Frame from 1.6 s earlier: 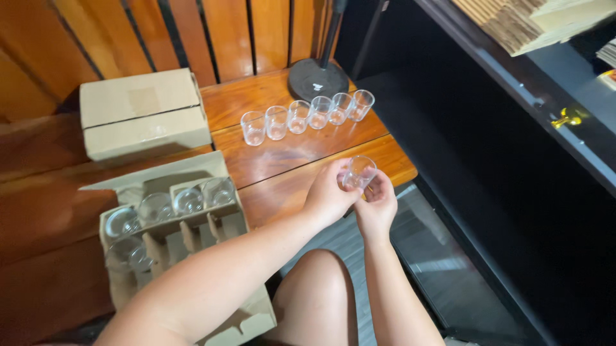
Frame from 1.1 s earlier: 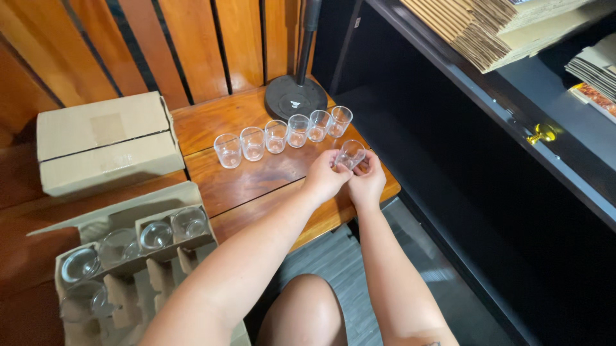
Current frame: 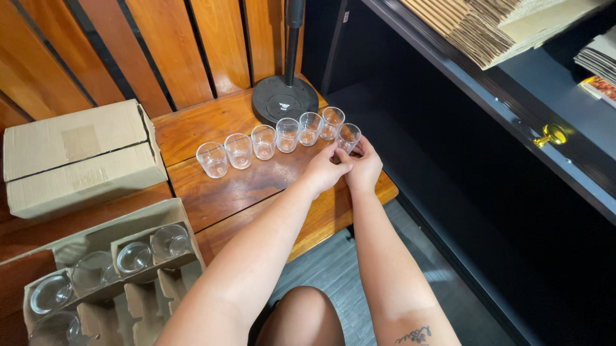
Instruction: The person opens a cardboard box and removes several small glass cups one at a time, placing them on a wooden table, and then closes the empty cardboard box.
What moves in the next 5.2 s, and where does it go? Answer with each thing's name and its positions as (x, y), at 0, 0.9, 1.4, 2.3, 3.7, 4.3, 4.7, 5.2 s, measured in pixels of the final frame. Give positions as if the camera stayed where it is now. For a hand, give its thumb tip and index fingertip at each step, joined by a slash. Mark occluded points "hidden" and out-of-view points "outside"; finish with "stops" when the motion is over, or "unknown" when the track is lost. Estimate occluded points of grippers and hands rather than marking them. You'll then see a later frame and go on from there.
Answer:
small clear glass cup: (171, 243) (171, 243) (171, 243) (165, 244) (205, 227) (297, 187) (314, 161) (325, 143)
left hand: (353, 164)/(336, 144) (153, 271)/(162, 241) (153, 260)/(149, 242) (160, 265)/(149, 238) (211, 240)/(196, 204) (303, 201)/(291, 175) (316, 174)/(308, 155) (327, 162)/(317, 142)
right hand: (336, 151)/(356, 137) (262, 214)/(265, 203) (188, 246)/(188, 226) (178, 262)/(174, 224) (213, 244)/(226, 198) (292, 205)/(312, 176) (308, 172)/(327, 152) (317, 158)/(336, 143)

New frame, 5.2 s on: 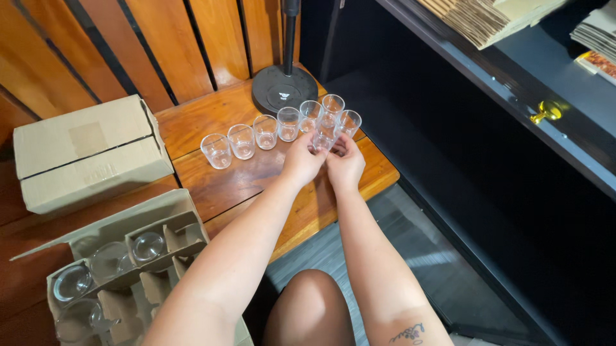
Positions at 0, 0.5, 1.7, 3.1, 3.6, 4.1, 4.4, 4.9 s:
small clear glass cup: (80, 321) (80, 321) (80, 321) (80, 321) (81, 314) (82, 313) (85, 312) (89, 309)
left hand: (328, 151)/(317, 132) (326, 149)/(314, 132) (334, 154)/(318, 134) outside/(40, 328) outside/(51, 314) outside/(50, 314) outside/(54, 313) (81, 342)/(58, 311)
right hand: (318, 148)/(336, 132) (319, 147)/(337, 135) (319, 147)/(336, 135) (113, 325)/(102, 297) (95, 337)/(92, 293) (91, 336)/(86, 298) (93, 334)/(88, 297) (100, 333)/(96, 296)

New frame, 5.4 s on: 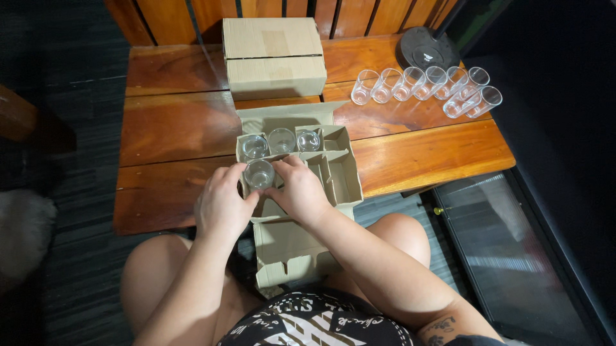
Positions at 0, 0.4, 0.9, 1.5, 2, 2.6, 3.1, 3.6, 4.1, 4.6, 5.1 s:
small clear glass cup: (259, 175) (260, 175) (301, 158) (419, 121) (438, 105) (442, 98) (443, 97) (445, 97) (439, 100) stops
left hand: (257, 194)/(244, 168) (259, 193)/(243, 167) (305, 179)/(290, 145) (423, 140)/(415, 110) (441, 122)/(431, 97) (441, 113)/(428, 96) (441, 112)/(430, 95) (442, 112)/(431, 95) (449, 135)/(434, 117) (343, 157)/(343, 141) (297, 150)/(298, 141)
right hand: (265, 195)/(269, 168) (267, 194)/(270, 167) (303, 178)/(314, 147) (415, 134)/(436, 118) (438, 119)/(456, 108) (439, 109)/(455, 103) (439, 109)/(455, 104) (440, 109)/(456, 104) (441, 119)/(453, 111) (451, 120)/(458, 116) (369, 127)/(373, 122)

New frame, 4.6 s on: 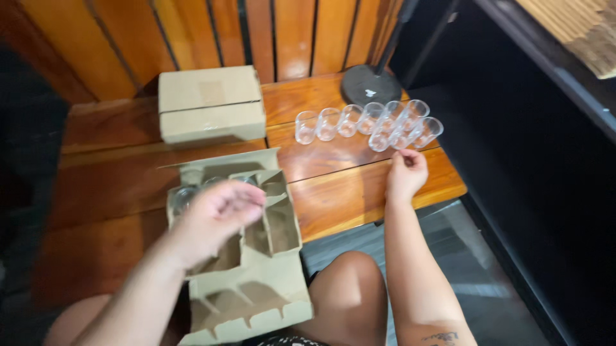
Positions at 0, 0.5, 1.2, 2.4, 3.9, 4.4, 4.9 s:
small clear glass cup: (244, 182) (244, 182) (245, 189) (247, 189) (248, 179) (306, 173) (356, 177)
left hand: (260, 212)/(264, 194) (224, 205)/(224, 195) (234, 194)/(237, 180) (241, 203)/(238, 179) (243, 195)/(239, 168) (297, 184)/(287, 167) (356, 184)/(341, 176)
right hand: (396, 154)/(400, 150) (304, 172)/(306, 168) (256, 196)/(253, 179) (252, 202)/(252, 178) (244, 198)/(250, 165) (303, 189)/(324, 163) (345, 193)/(373, 173)

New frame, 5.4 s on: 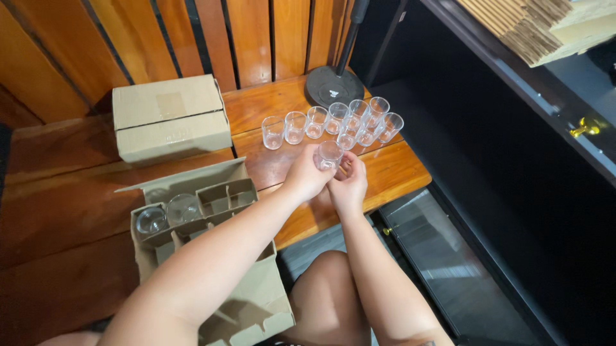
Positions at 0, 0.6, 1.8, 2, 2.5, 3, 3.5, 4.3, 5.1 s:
small clear glass cup: (327, 157) (329, 138) stops
left hand: (337, 172)/(324, 148) (337, 157)/(319, 139) (313, 194)/(309, 176) (250, 210)/(250, 195) (161, 220)/(157, 210) (170, 220)/(165, 195) (171, 223)/(166, 195) (176, 224)/(171, 194) (182, 221)/(170, 190)
right hand: (324, 170)/(344, 151) (319, 151)/(340, 139) (329, 160)/(344, 150) (316, 165)/(326, 155) (220, 198)/(220, 184) (198, 209)/(186, 191) (201, 214)/(189, 191) (199, 219)/(190, 188) (194, 218)/(190, 185)

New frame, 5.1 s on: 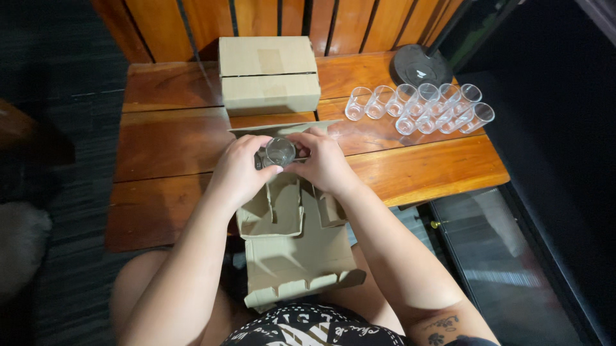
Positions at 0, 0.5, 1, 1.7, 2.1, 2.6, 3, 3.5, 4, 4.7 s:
small clear glass cup: (279, 153) (337, 143) (391, 136) (388, 120) stops
left hand: (276, 171)/(270, 141) (341, 163)/(335, 122) (397, 149)/(388, 124) (394, 133)/(378, 118) (394, 133)/(378, 117) (394, 132)/(378, 118) (393, 132)/(376, 117) (398, 138)/(378, 120) (360, 186)/(357, 166) (232, 174)/(227, 157)
right hand: (288, 170)/(289, 139) (338, 164)/(351, 127) (383, 150)/(411, 122) (390, 135)/(404, 123) (391, 133)/(403, 124) (390, 133)/(403, 123) (393, 133)/(404, 125) (395, 137)/(403, 131) (407, 143)/(409, 138) (303, 143)/(300, 138)

